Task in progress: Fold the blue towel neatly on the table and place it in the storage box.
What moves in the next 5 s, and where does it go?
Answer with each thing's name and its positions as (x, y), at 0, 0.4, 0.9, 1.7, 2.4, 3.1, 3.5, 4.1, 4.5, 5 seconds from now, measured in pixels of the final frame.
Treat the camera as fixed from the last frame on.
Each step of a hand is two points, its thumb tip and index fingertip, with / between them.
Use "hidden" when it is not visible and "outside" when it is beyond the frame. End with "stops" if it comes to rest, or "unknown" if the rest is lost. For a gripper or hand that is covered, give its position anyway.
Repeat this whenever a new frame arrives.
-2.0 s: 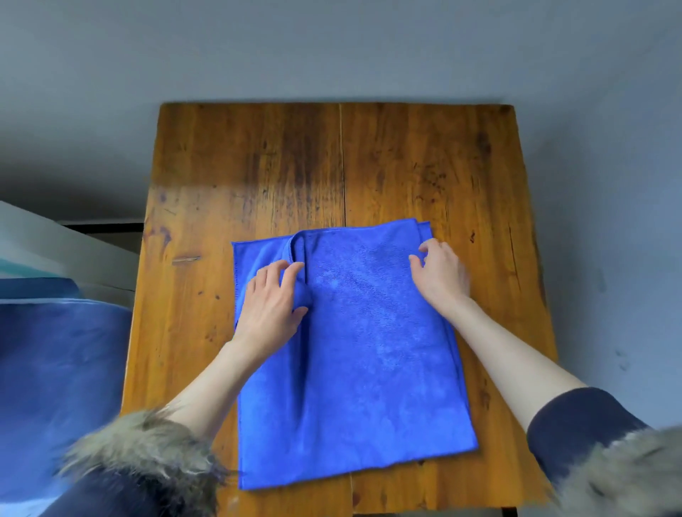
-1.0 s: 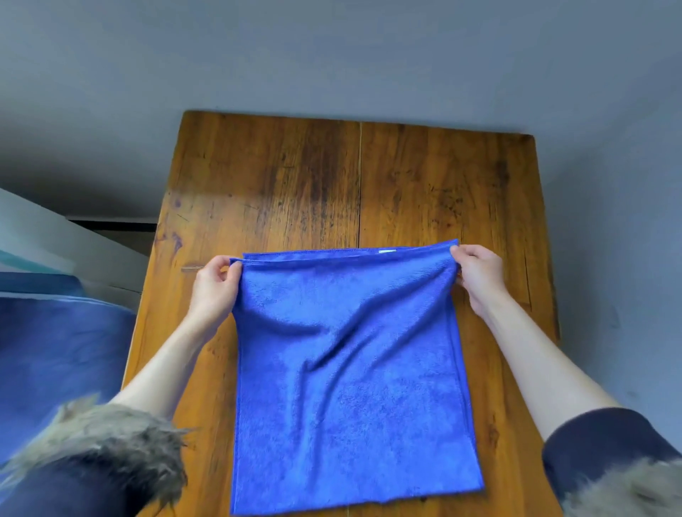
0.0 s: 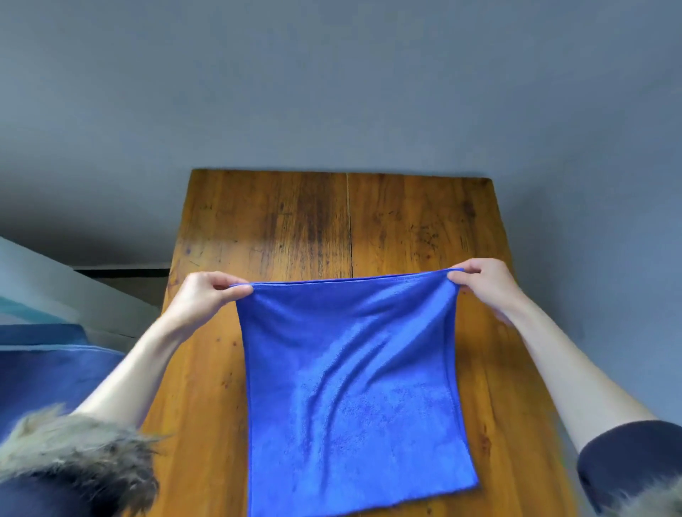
blue towel: (356, 389) (358, 262) (401, 204) (397, 224) (379, 218) (361, 411) (358, 402) (355, 378) stops
left hand: (252, 284)/(252, 286) (166, 156)/(182, 165) outside outside (121, 49)/(131, 53) (229, 419)/(231, 425) (239, 360)/(246, 358) (260, 321)/(266, 319) (261, 320)/(258, 302) (313, 362)/(315, 333)
right hand: (449, 274)/(444, 274) (583, 185)/(577, 178) outside outside (657, 50)/(614, 56) (496, 404)/(485, 404) (470, 355)/(464, 357) (453, 323)/(445, 321) (451, 318)/(453, 310) (391, 355)/(402, 327)

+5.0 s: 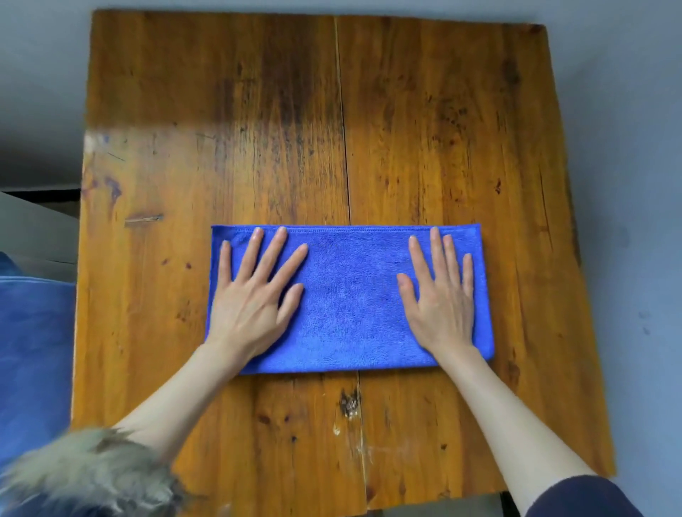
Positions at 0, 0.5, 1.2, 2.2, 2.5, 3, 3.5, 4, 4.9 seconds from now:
blue towel: (348, 298) (348, 298) (350, 299) (434, 291) (418, 283) (420, 290) (425, 295) (422, 312) outside
left hand: (298, 286)/(299, 249) (215, 290)/(198, 275) (218, 282)/(213, 277) (489, 278)/(484, 264) (469, 279)/(480, 269) (432, 308)/(423, 267) (364, 288)/(355, 264) (377, 318)/(364, 295) outside
right hand: (401, 273)/(415, 237) (350, 312)/(358, 269) (324, 319)/(335, 279) (509, 327)/(484, 317) (500, 311)/(484, 304) (488, 289)/(484, 290) (470, 291)/(465, 305) (469, 304)/(465, 306) outside

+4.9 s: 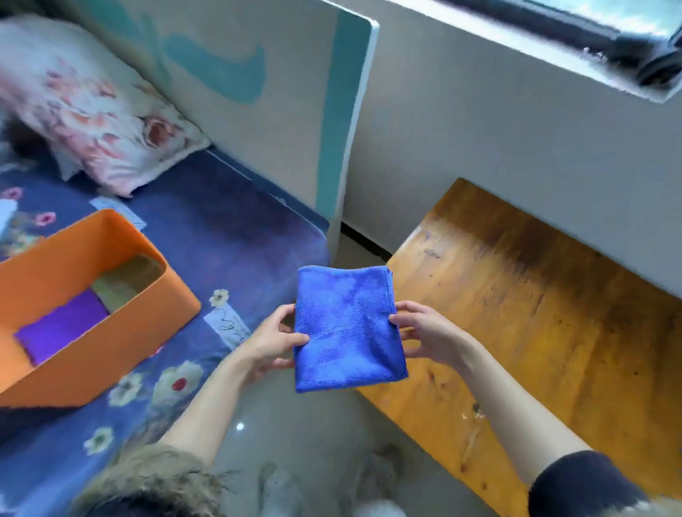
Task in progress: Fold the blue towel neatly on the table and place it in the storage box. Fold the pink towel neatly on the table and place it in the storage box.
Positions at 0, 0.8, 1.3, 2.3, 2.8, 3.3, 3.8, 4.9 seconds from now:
blue towel: (347, 327) (39, 294) (59, 323) (49, 322) (49, 322) (49, 322) hidden hidden
left hand: (307, 340)/(308, 311) outside (23, 350)/(23, 344) (74, 362)/(38, 319) (24, 313)/(14, 306) (47, 219)/(65, 208) (199, 335)/(230, 322) unknown
right hand: (390, 322)/(383, 312) (77, 266)/(73, 262) (94, 302)/(84, 302) (97, 333)/(68, 305) (56, 291)/(57, 274) (102, 210)/(118, 190) (239, 423)/(289, 392) unknown

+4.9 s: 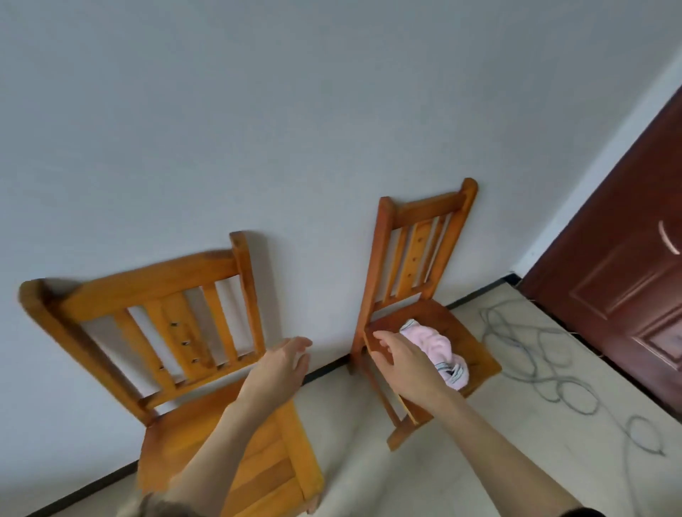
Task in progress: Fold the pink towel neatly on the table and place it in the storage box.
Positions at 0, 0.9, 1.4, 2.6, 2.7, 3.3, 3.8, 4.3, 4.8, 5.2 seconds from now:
pink towel with striped border: (437, 352) (437, 352) (431, 352) (462, 228) (453, 227) (364, 358) hidden hidden hidden hidden
left hand: (308, 348)/(312, 335) (437, 355)/(440, 353) (432, 392)/(443, 383) (483, 181)/(476, 183) (470, 181)/(464, 185) (304, 360)/(304, 391) unknown
right hand: (374, 350)/(375, 332) (467, 360)/(463, 355) (458, 385)/(459, 375) (506, 176)/(515, 178) (507, 165)/(514, 170) (379, 236)/(407, 242) unknown

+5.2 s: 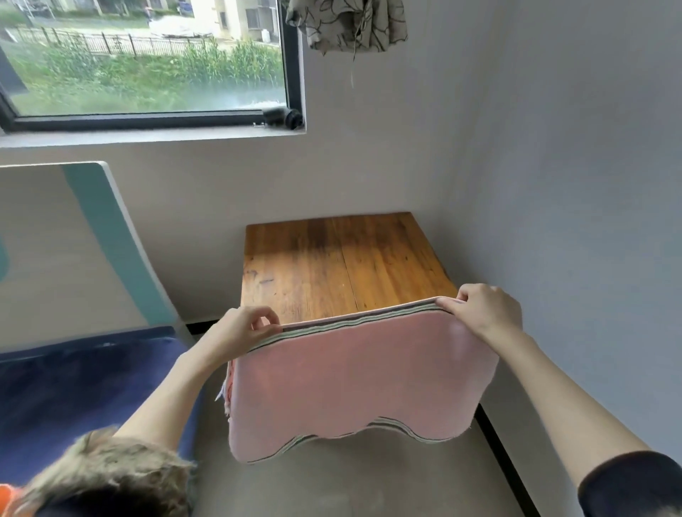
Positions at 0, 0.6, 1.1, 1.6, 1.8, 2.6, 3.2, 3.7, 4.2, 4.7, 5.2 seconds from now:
pink towel with striped border: (357, 378) (365, 306) (365, 277) (363, 292) (361, 290) (342, 292) (332, 290) (335, 299) stops
left hand: (282, 330)/(277, 331) (304, 264)/(305, 267) (299, 268)/(303, 269) (277, 303)/(272, 302) (277, 304)/(274, 306) (238, 300)/(227, 304) (233, 297)/(232, 303) (235, 330)/(233, 335) (231, 338)/(219, 332) (304, 328)/(292, 304) (392, 309)/(393, 285)
right hand: (434, 293)/(462, 310) (409, 246)/(419, 251) (391, 264)/(389, 261) (332, 299)/(334, 283) (323, 307)/(331, 283) (300, 310)/(306, 288) (291, 322)/(294, 299) (289, 329)/(289, 305) (292, 325)/(293, 305) (341, 316)/(344, 298) (439, 294)/(448, 291)

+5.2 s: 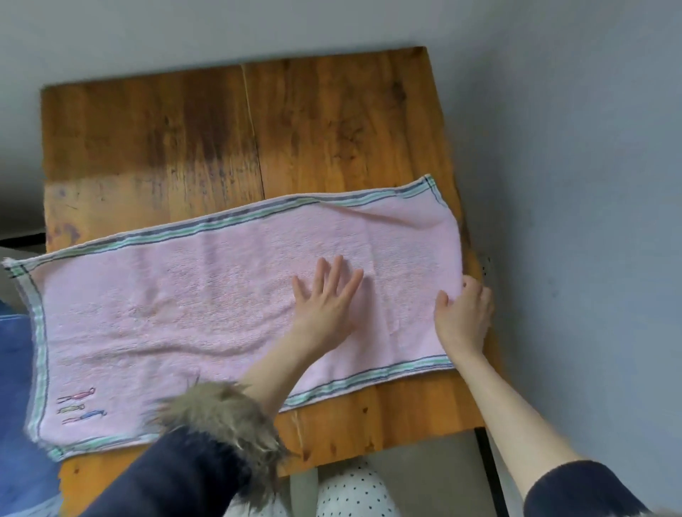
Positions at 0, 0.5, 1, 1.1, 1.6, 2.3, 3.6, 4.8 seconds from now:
pink towel with striped border: (245, 309) (250, 306) (245, 307) (251, 306) (260, 309) (253, 309) (138, 352) (278, 336)
left hand: (350, 319)/(358, 266) (357, 329)/(364, 267) (360, 331)/(365, 266) (360, 331)/(365, 266) (388, 300)/(398, 289) (400, 292)/(389, 303) outside (198, 337)/(188, 313)
right hand: (444, 292)/(462, 279) (420, 295)/(413, 287) (421, 309)/(429, 315) (438, 311)/(439, 319) (447, 307)/(447, 310) (458, 199)/(458, 214) outside/(4, 247) (333, 337)/(339, 304)

